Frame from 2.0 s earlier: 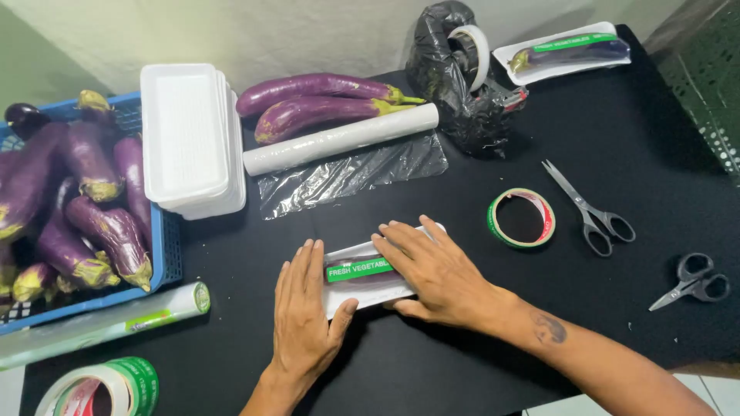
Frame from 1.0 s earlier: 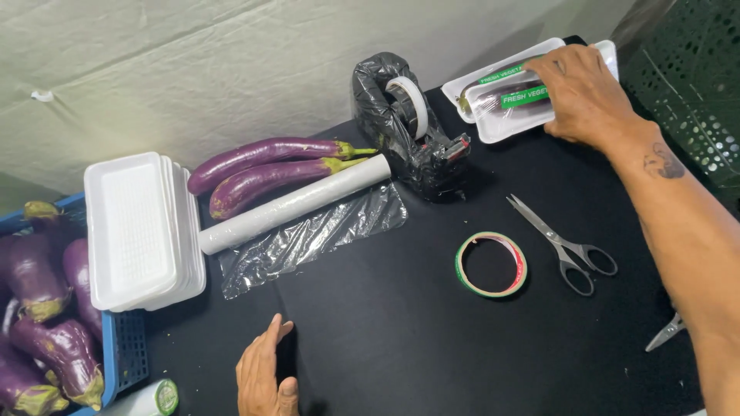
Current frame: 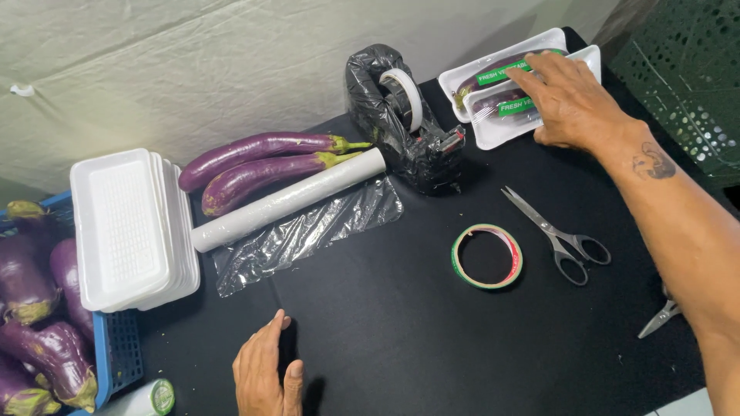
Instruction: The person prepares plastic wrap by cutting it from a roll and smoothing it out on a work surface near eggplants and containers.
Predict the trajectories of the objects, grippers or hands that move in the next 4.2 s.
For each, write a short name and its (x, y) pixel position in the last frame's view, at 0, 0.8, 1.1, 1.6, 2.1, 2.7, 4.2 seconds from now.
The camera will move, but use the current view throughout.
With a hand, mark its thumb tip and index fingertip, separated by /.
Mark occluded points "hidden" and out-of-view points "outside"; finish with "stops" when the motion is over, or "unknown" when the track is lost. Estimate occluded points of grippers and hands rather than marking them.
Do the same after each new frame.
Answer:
white roll of plastic wrap: (290, 200) (290, 200) (290, 200) (293, 201) (297, 200) (331, 343) outside
left hand: (294, 363)/(279, 314) (307, 355)/(290, 320) (252, 300)/(250, 278) (268, 278)/(247, 257) (240, 262)/(241, 265) outside outside
right hand: (543, 135)/(511, 70) (478, 293)/(480, 239) (418, 227)/(411, 217) (401, 193)/(399, 192) (394, 197)/(397, 190) (482, 356)/(472, 351) outside

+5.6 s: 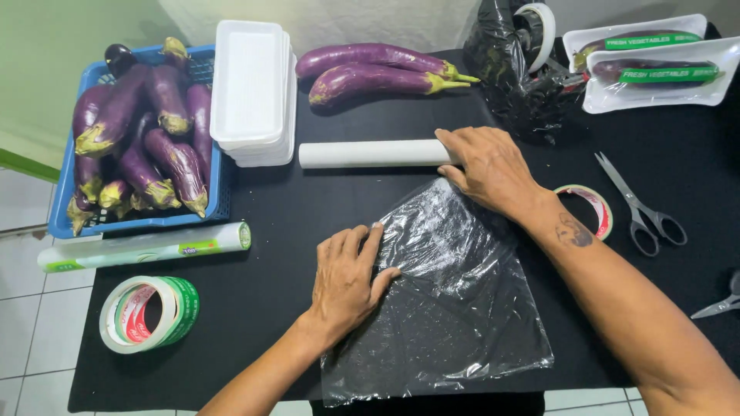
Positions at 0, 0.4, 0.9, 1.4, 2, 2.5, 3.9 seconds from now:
white roll of plastic wrap: (399, 153) (392, 172) (406, 238) (412, 230) (415, 240) (416, 244) (439, 322)
left hand: (397, 271)/(380, 229) (387, 259)/(382, 259) (278, 220)/(283, 191) (373, 252)/(377, 221) (388, 267)/(400, 226) (403, 271)/(405, 238) (418, 329)/(397, 315)
right hand: (443, 170)/(438, 140) (453, 198)/(443, 168) (457, 248)/(442, 220) (457, 193)/(447, 196) (455, 262)/(445, 227) (456, 266)/(440, 217) (429, 337)/(433, 305)

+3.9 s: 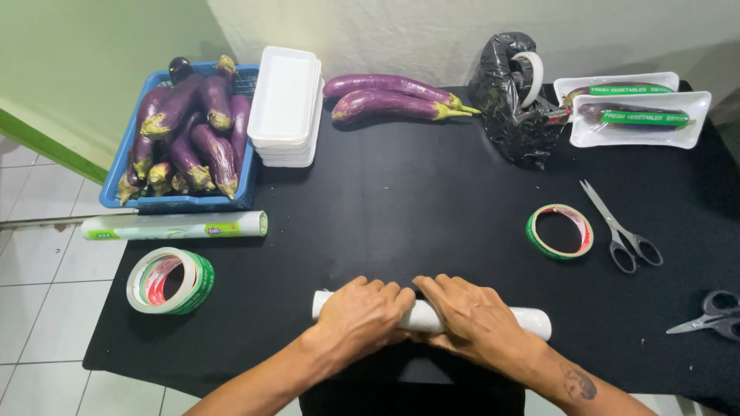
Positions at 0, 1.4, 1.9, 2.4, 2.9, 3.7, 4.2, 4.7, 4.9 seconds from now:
plastic wrap roll with green label: (175, 226) (175, 226) (182, 227) (178, 233) (241, 259) (398, 157) (400, 160) (435, 175) (434, 177)
left hand: (412, 321)/(393, 304) (324, 156)/(313, 130) (296, 221)/(300, 218) (232, 222)/(243, 239) (274, 264)/(221, 208) (391, 86)/(399, 59) (386, 102)/(381, 45) (440, 139)/(433, 76) (437, 134)/(429, 75)
right hand: (421, 330)/(426, 299) (480, 396)/(468, 375) (384, 262)/(390, 265) (386, 262)/(393, 265) (383, 247)/(384, 242) (397, 198)/(413, 173) (396, 163)/(419, 121) (454, 159)/(468, 154) (455, 158)/(459, 160)

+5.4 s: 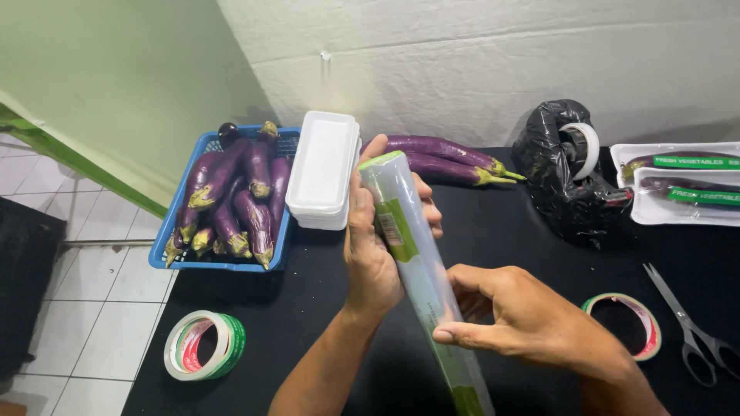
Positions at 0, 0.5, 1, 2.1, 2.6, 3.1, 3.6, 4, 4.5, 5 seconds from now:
plastic wrap roll with green label: (430, 295) (428, 276) (433, 280) (493, 285) (503, 288) (502, 287) (453, 273) (457, 249) (445, 245) (428, 239)
left hand: (359, 190)/(381, 141) (388, 191)/(392, 137) (446, 213)/(432, 143) (490, 261)/(456, 188) (501, 273)/(469, 199) (501, 277)/(454, 192) (465, 250)/(422, 181) (482, 244)/(401, 150) (469, 241)/(414, 203) (456, 232)/(443, 223)
right hand: (433, 336)/(442, 322) (427, 308)/(449, 299) (438, 297)/(440, 293) (517, 242)/(516, 246) (526, 248)/(528, 254) (521, 246)/(531, 236) (465, 274)/(467, 271) (477, 249)/(472, 254) (477, 246)/(475, 248) (463, 241)/(467, 245)

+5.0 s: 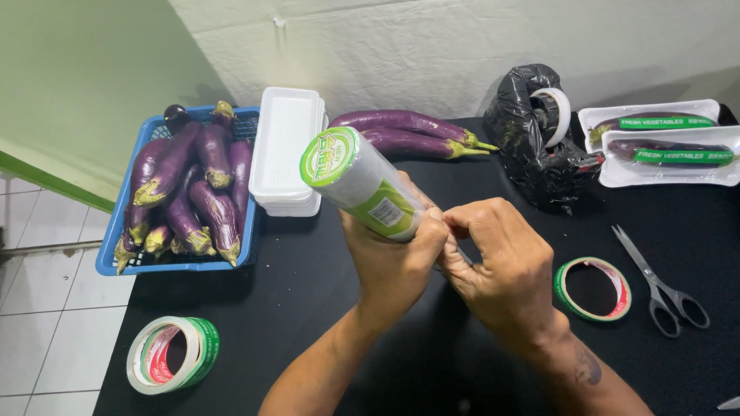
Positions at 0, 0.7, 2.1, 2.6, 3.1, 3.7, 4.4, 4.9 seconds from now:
plastic wrap roll with green label: (407, 225) (381, 190) (326, 255) (321, 317) (376, 335) (396, 343) (383, 334) (387, 335)
long scissors with dark handles: (653, 281) (653, 281) (469, 297) (399, 351) (414, 369) (433, 363) (421, 357) (427, 357)
left hand: (436, 212)/(422, 205) (405, 190)/(364, 134) (365, 237)/(335, 222) (340, 309)/(312, 302) (401, 384)/(362, 349) (427, 406)/(397, 388) (420, 413)/(389, 394) (424, 409)/(396, 407)
right hand: (444, 221)/(448, 226) (543, 216)/(534, 208) (459, 348)/(475, 299) (393, 396)/(411, 349) outside/(417, 369) (434, 410)/(437, 367) (425, 394)/(426, 359) (429, 399)/(429, 359)

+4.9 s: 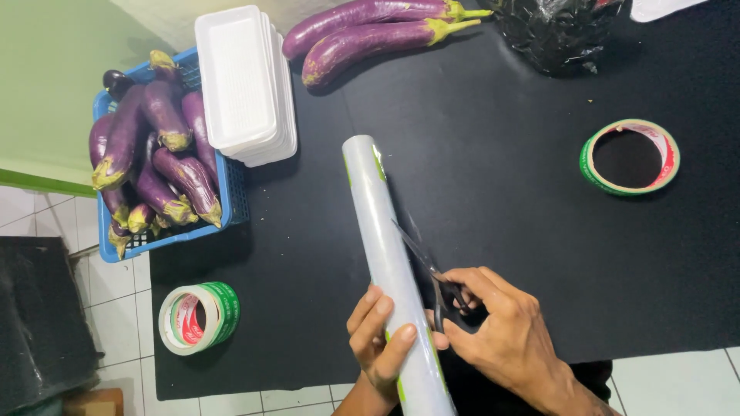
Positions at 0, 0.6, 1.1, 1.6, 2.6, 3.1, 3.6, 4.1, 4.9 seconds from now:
plastic wrap roll with green label: (387, 263) (387, 254) (389, 254) (397, 251) (392, 270) (357, 159) (344, 100) (403, 135) (388, 174)
long scissors with dark handles: (437, 276) (429, 268) (454, 243) (451, 251) (547, 206) (542, 155) stops
clear plastic outer wrapper: hidden hidden hidden hidden hidden hidden (419, 82) (479, 44) (675, 80)
left hand: (439, 327)/(406, 332) (442, 338)/(405, 332) (418, 336)/(382, 315) (439, 343)/(405, 336) (383, 287)/(344, 300) (285, 168)/(273, 129) (268, 93)/(277, 51) (438, 99)/(373, 46) (430, 206)/(440, 154)
right hand: (447, 316)/(441, 277) (438, 302)/(436, 271) (463, 274)/(468, 242) (454, 290)/(459, 254) (542, 243)/(578, 196) (531, 137)/(534, 105) (438, 91)/(443, 103) outside/(533, 33) outside

